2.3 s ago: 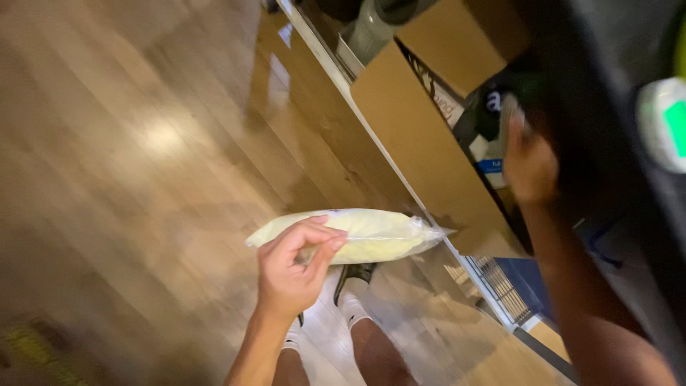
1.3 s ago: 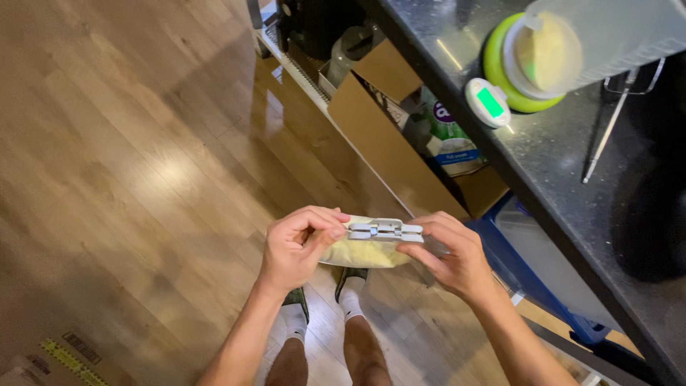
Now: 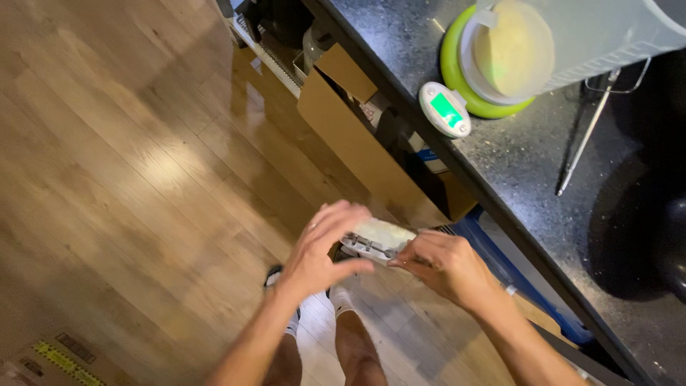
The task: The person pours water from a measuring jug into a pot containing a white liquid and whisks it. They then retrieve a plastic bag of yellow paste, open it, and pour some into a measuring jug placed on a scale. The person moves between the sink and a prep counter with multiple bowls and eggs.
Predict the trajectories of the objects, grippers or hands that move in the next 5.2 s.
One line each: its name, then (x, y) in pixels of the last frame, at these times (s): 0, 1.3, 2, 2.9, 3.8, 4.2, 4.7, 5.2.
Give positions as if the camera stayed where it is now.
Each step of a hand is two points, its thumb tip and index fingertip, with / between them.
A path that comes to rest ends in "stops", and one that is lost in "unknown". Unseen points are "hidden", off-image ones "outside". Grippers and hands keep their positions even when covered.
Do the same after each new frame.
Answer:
clear plastic measuring jug: (568, 41) (568, 41) (568, 41) (568, 41) outside (269, 3) (461, 126) outside
metal beater whisk: (596, 113) (596, 113) (596, 113) (596, 113) (596, 113) (596, 113) (596, 113) outside
left hand: (369, 263)/(357, 214) (388, 235)/(402, 250) (475, 254)/(466, 262) outside outside (192, 103)/(223, 135) (345, 206)/(358, 238) outside
right hand: (399, 264)/(404, 256) (424, 220)/(431, 214) outside outside (395, 114)/(384, 123) (414, 190)/(407, 185) (582, 131)/(639, 135) outside

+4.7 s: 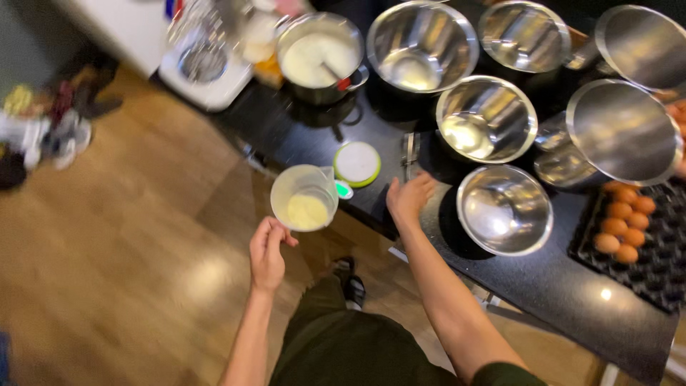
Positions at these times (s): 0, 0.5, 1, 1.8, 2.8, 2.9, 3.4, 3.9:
clear plastic measuring jug: (304, 199) (534, 256) outside outside outside outside outside hidden
metal beater whisk: (409, 161) (521, 278) outside outside hidden hidden hidden hidden
left hand: (279, 225)/(285, 233) (499, 233)/(496, 245) outside outside outside outside outside unknown
right hand: (399, 179)/(420, 174) (522, 290)/(505, 297) outside outside outside outside unknown

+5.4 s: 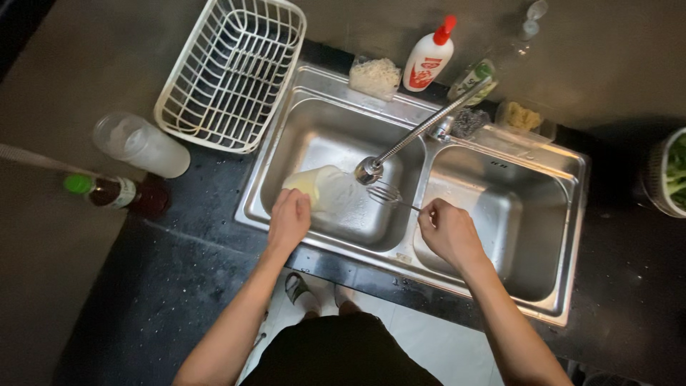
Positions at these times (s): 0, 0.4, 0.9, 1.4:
clear plastic measuring jug: (325, 193) (301, 190) (347, 198) (349, 197)
metal beater whisk: (394, 198) (388, 205) (361, 200) (357, 206)
left hand: (306, 196)/(302, 203) (291, 198)/(287, 207) (329, 203)/(328, 207) (330, 205)/(330, 206)
right hand: (421, 213)/(426, 215) (417, 212)/(425, 217) (376, 207)/(380, 211) (369, 206)/(375, 213)

